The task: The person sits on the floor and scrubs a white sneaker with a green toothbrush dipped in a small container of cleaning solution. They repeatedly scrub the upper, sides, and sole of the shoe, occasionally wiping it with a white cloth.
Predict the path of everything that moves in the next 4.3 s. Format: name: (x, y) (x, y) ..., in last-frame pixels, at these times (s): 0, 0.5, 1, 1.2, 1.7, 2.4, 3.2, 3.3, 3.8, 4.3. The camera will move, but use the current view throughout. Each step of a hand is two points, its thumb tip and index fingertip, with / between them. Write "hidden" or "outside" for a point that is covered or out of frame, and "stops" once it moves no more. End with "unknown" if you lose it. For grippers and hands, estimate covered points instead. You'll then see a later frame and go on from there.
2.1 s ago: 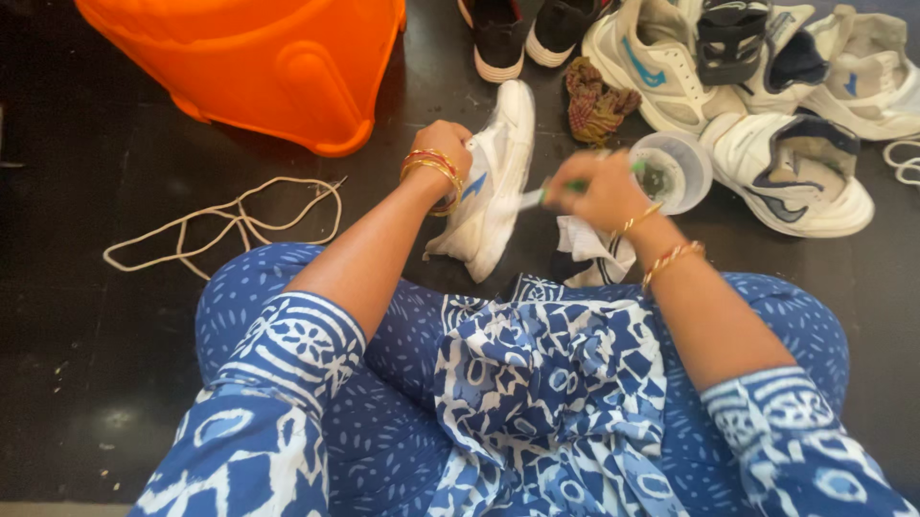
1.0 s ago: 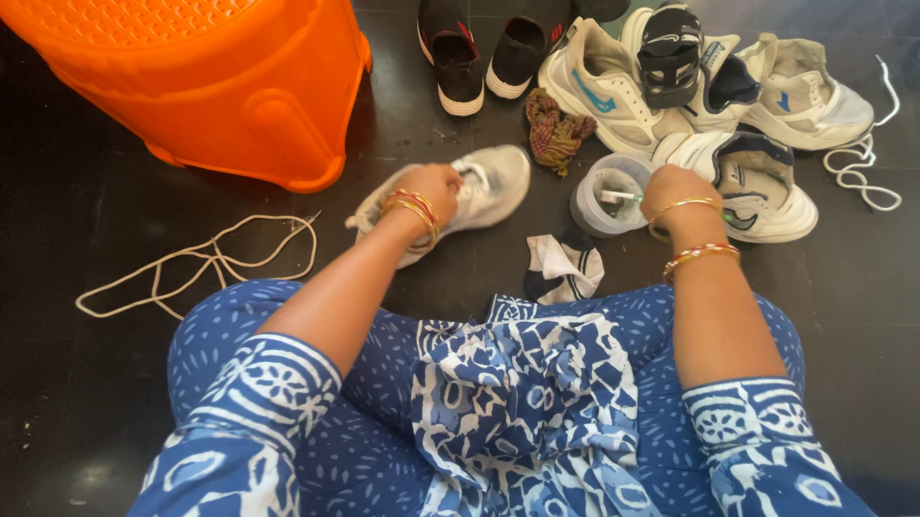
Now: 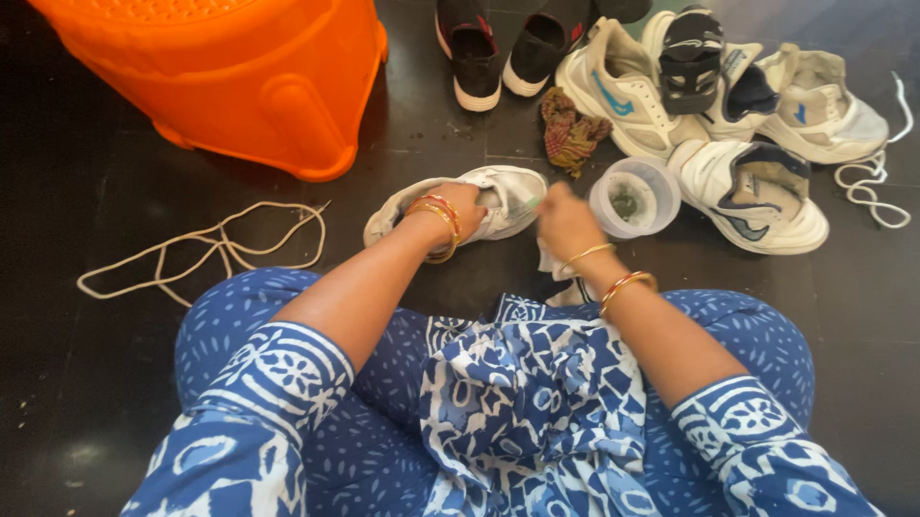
white sneaker with blue logo: (457, 208) (453, 212) (451, 217) (453, 214) (454, 216) (454, 215) (448, 225) (448, 223) (449, 220) (452, 217)
green and white toothbrush: (538, 204) (561, 199) (546, 214) (540, 226) (558, 233) (551, 238) (542, 234) (539, 229) (672, 197) (695, 169)
left hand: (486, 210)/(473, 201) (480, 242)/(468, 206) (462, 226)/(463, 211) (465, 225)/(463, 208) (463, 221)/(463, 210) (459, 221)/(461, 209) (458, 221)/(460, 210) (458, 221)/(461, 210) (480, 257)/(476, 220) (480, 236)/(481, 203)
right hand: (544, 202)/(553, 200) (561, 205)/(570, 202) (538, 228)/(548, 226) (548, 230)/(557, 230) (557, 236)/(564, 237) (547, 242)/(557, 245) (539, 235)/(550, 236) (539, 232)/(551, 231) (678, 204)/(687, 201) (705, 179)/(709, 169)

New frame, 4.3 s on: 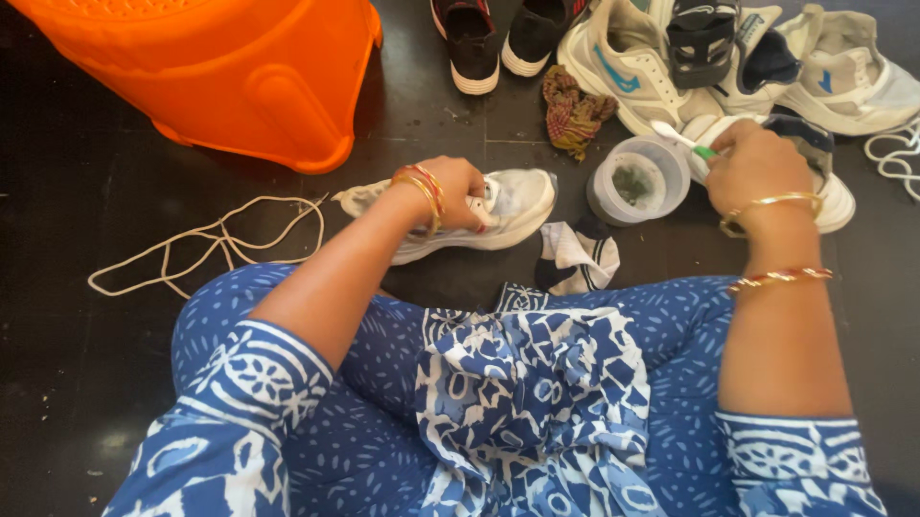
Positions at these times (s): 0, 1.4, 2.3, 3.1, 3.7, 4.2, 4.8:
white sneaker with blue logo: (448, 213) (433, 231) (432, 225) (431, 220) (435, 224) (436, 233) (432, 232)
green and white toothbrush: (704, 152) (536, 229) (527, 239) (516, 226) (517, 225) (531, 226) (533, 219)
left hand: (477, 232)/(478, 197) (472, 233)/(472, 220) (471, 230)/(470, 219) (481, 182)/(469, 198) (492, 183)/(476, 206) (496, 173)/(468, 216) (495, 175)/(472, 217)
right hand: (715, 162)/(720, 151) (539, 233)/(545, 230) (523, 250)/(528, 241) (515, 232)/(522, 223) (520, 226)/(523, 221) (534, 232)/(542, 229) (538, 223)/(545, 223)

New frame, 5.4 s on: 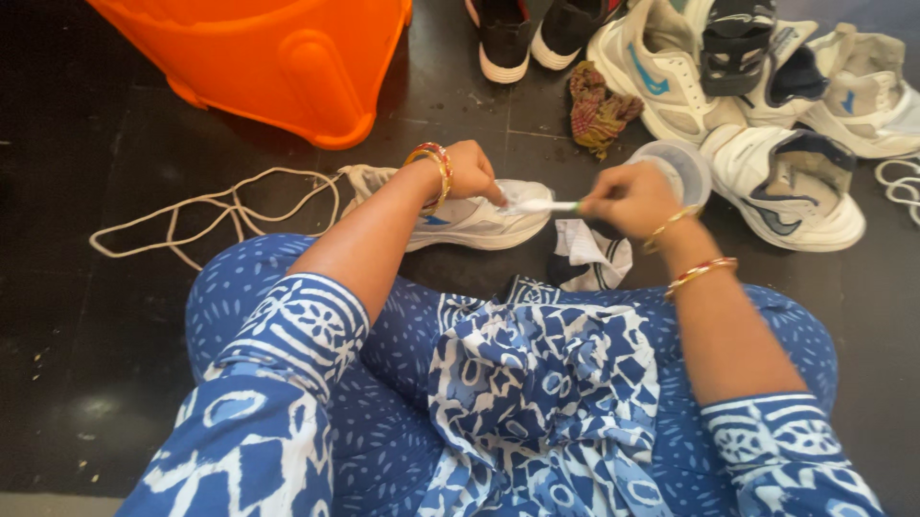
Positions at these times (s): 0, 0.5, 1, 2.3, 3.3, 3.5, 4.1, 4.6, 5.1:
white sneaker with blue logo: (450, 210) (447, 197) (467, 164) (488, 172) (485, 172) (486, 170) (478, 170) (474, 169) (465, 169)
green and white toothbrush: (575, 207) (732, 148) (696, 191) (550, 180) (553, 189) (549, 206) (534, 230) (533, 225) (566, 229)
left hand: (499, 205)/(481, 197) (493, 208)/(484, 187) (499, 213)/(460, 186) (492, 145)/(481, 133) (489, 146)/(479, 138) (484, 147)/(475, 137) (480, 145)/(470, 131) (478, 146)/(467, 136) (466, 144)/(454, 139)
right hand: (585, 211)/(590, 208) (723, 149)/(737, 156) (714, 189)/(717, 192) (553, 192)/(555, 184) (560, 199)/(563, 195) (552, 217)/(556, 209) (541, 233)/(537, 224) (539, 231)/(545, 225) (566, 234)/(570, 231)

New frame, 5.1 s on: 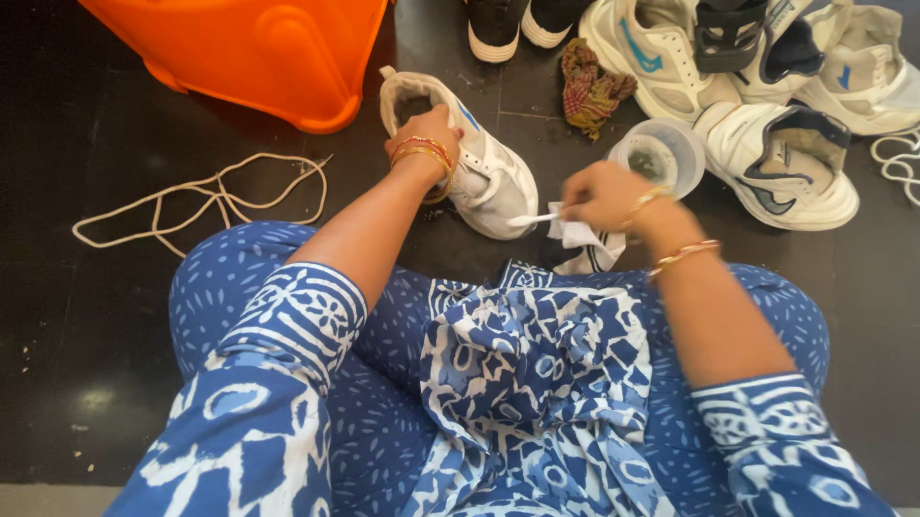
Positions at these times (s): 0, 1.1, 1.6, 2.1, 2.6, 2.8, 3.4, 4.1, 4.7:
white sneaker with blue logo: (460, 155) (456, 154) (455, 156) (462, 152) (464, 149) (462, 148) (454, 130) (454, 117) (448, 127)
green and white toothbrush: (562, 214) (560, 210) (544, 191) (662, 115) (689, 143) (692, 152) (673, 175) (591, 136) (573, 162)
left hand: (460, 129)/(448, 124) (457, 128)/(444, 122) (463, 132)/(449, 125) (493, 131)/(470, 88) (486, 181)/(471, 177) (496, 197)/(474, 190) (527, 146)/(484, 168) (498, 191)/(488, 145) (475, 181)/(478, 110)
right hand: (563, 219)/(566, 216) (563, 210)/(565, 208) (550, 198)/(552, 195) (664, 125)/(668, 118) (693, 147)/(700, 146) (707, 161)/(708, 158) (693, 168)/(695, 170) (602, 149)/(604, 140) (578, 170)/(580, 165)

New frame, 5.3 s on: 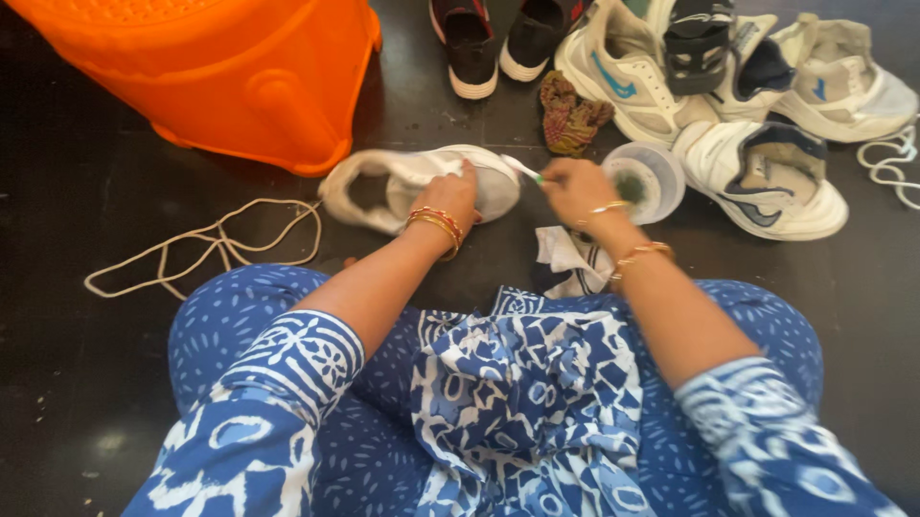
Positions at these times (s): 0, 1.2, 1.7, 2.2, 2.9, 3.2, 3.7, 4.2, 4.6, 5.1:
green and white toothbrush: (542, 180) (548, 208) (518, 190) (520, 199) (527, 201) (529, 202) (547, 211) (550, 217) (553, 220) (548, 199)
left hand: (477, 218)/(463, 159) (469, 221)/(477, 174) (466, 220)/(482, 186) (472, 225)/(473, 180) (468, 229)/(466, 181) (467, 230)/(468, 188) (468, 235)/(458, 184) (461, 237)/(462, 175) (461, 236)/(461, 170) (464, 237)/(456, 170)
right hand: (544, 182)/(545, 176) (553, 214)/(554, 211) (522, 197)/(522, 190) (523, 203)/(524, 197) (534, 203)/(535, 200) (536, 203)/(537, 200) (557, 217)/(557, 212) (560, 221)/(561, 223) (562, 225)/(561, 227) (553, 205)/(557, 207)

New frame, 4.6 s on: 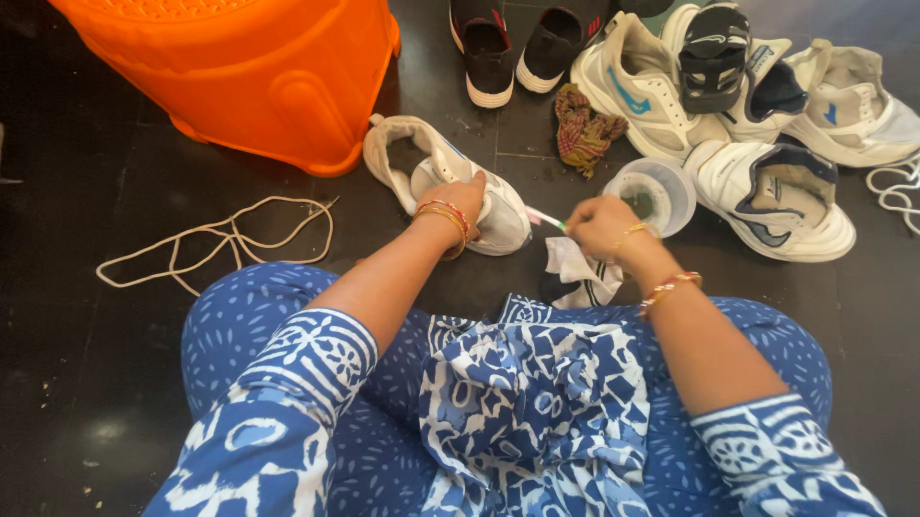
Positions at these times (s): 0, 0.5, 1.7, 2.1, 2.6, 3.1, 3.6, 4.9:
white sneaker with blue logo: (447, 185) (442, 191) (445, 189) (448, 186) (453, 187) (457, 184) (461, 187) (491, 189)
green and white toothbrush: (565, 227) (561, 206) (529, 204) (542, 211) (542, 213) (557, 221) (692, 203) (559, 201)
left hand: (473, 240)/(476, 174) (476, 240)/(471, 173) (469, 245)/(476, 193) (465, 243)/(484, 195) (463, 243)/(494, 195) (477, 193)/(439, 150) (482, 185)/(451, 164) (494, 175)/(470, 172)
right hand: (574, 232)/(573, 235) (567, 213)/(570, 214) (531, 210)/(534, 203) (542, 216)/(547, 212) (548, 221)/(551, 217) (559, 227)/(561, 219) (711, 206)/(713, 207) (566, 211)/(563, 204)

